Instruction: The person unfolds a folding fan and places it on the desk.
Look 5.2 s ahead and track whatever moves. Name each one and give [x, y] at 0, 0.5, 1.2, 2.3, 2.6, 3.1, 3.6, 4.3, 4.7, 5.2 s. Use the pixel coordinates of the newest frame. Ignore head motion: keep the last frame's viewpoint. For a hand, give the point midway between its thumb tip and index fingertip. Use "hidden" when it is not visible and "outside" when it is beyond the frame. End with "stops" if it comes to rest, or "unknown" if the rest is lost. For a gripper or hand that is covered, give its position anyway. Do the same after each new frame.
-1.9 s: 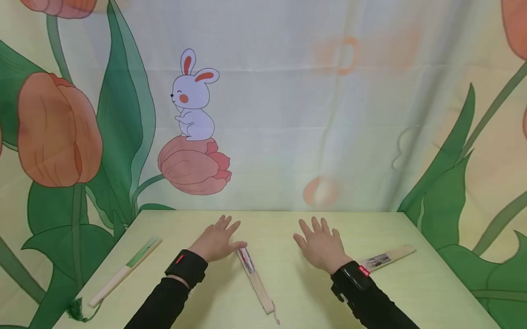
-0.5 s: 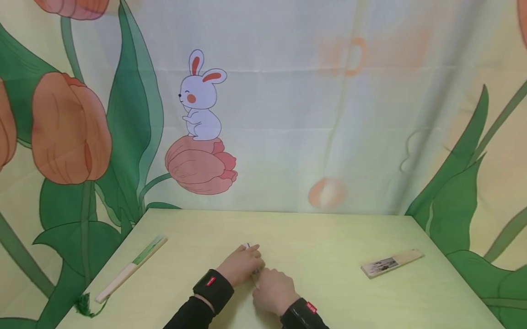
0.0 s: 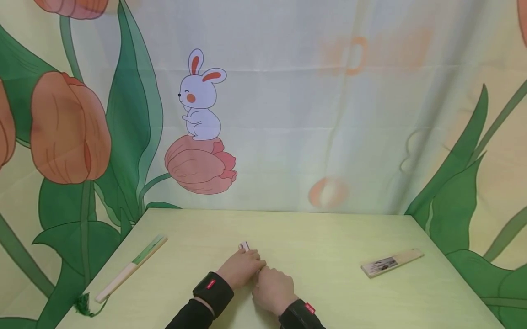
folding fan with red blossoms and grey landscape: [255, 271] [255, 271] [268, 245] [286, 205] [285, 209] stops
left hand: [257, 267] [256, 266] [269, 238] [285, 206] [284, 209] [282, 211] stops
right hand: [260, 280] [260, 283] [268, 259] [282, 217] stops

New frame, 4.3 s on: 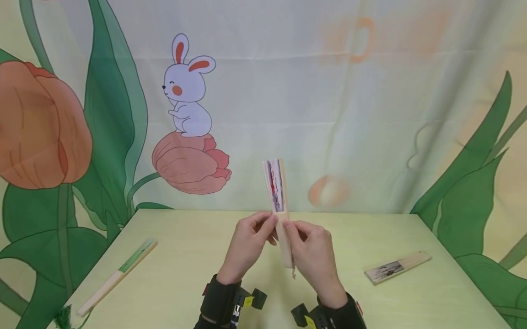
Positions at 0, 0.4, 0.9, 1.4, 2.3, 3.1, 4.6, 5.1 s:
folding fan with red blossoms and grey landscape: [281, 214] [281, 213] [279, 213] [278, 209] [281, 204] [283, 197] [284, 190] [284, 189]
left hand: [279, 216] [278, 216] [277, 218] [274, 216] [272, 214] [268, 212] [262, 209] [261, 208]
right hand: [281, 222] [281, 222] [281, 221] [284, 217] [288, 218] [294, 218] [302, 215] [306, 215]

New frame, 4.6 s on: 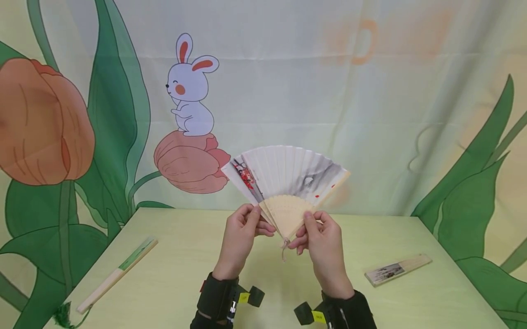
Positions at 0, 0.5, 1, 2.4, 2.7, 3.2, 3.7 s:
folding fan with red blossoms and grey landscape: [285, 190] [285, 189] [286, 187] [297, 178] [302, 177] [310, 182] [347, 196]
left hand: [263, 209] [262, 208] [261, 206] [265, 211] [270, 211] [271, 209] [279, 221]
right hand: [303, 215] [307, 215] [310, 214] [326, 208] [333, 209] [343, 208] [373, 216]

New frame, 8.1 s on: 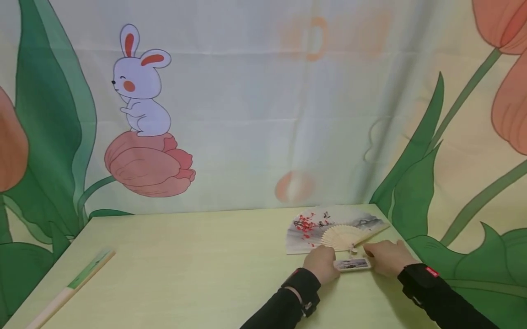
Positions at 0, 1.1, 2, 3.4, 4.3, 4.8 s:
folding fan with birds and pink blossoms: [362, 263] [282, 250] [252, 212] [246, 209] [247, 205] [248, 203]
left hand: [331, 264] [257, 217] [247, 208] [240, 207] [237, 206] [235, 205]
right hand: [366, 254] [280, 257] [248, 214] [246, 219] [250, 219] [254, 218]

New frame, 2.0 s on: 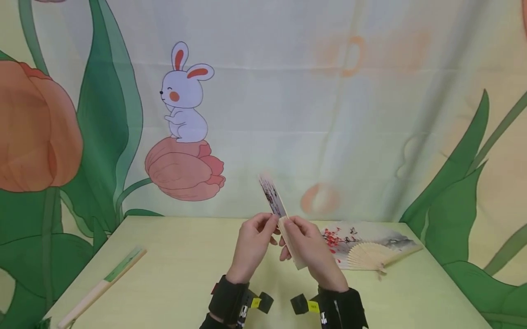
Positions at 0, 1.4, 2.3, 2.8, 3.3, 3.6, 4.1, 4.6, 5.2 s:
folding fan with birds and pink blossoms: [282, 220] [276, 217] [277, 213] [279, 210] [280, 207] stops
left hand: [277, 215] [270, 215] [267, 213] stops
right hand: [278, 222] [277, 226] [280, 227] [284, 226] [287, 222] [291, 223] [295, 220] [300, 218] [300, 217]

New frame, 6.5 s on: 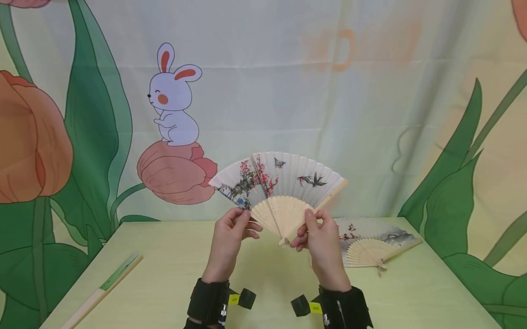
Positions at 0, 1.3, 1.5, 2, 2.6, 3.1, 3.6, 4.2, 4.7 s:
folding fan with birds and pink blossoms: [278, 196] [299, 187] [303, 188] [315, 194] [288, 218] [267, 246] [266, 257] [267, 260] [267, 264]
left hand: [252, 211] [264, 216] [270, 224] [282, 229] [239, 257] [220, 296] [222, 310] [227, 316] [220, 319]
right hand: [304, 212] [333, 208] [338, 208] [348, 213] [321, 224] [298, 239] [293, 249] [297, 250] [300, 247]

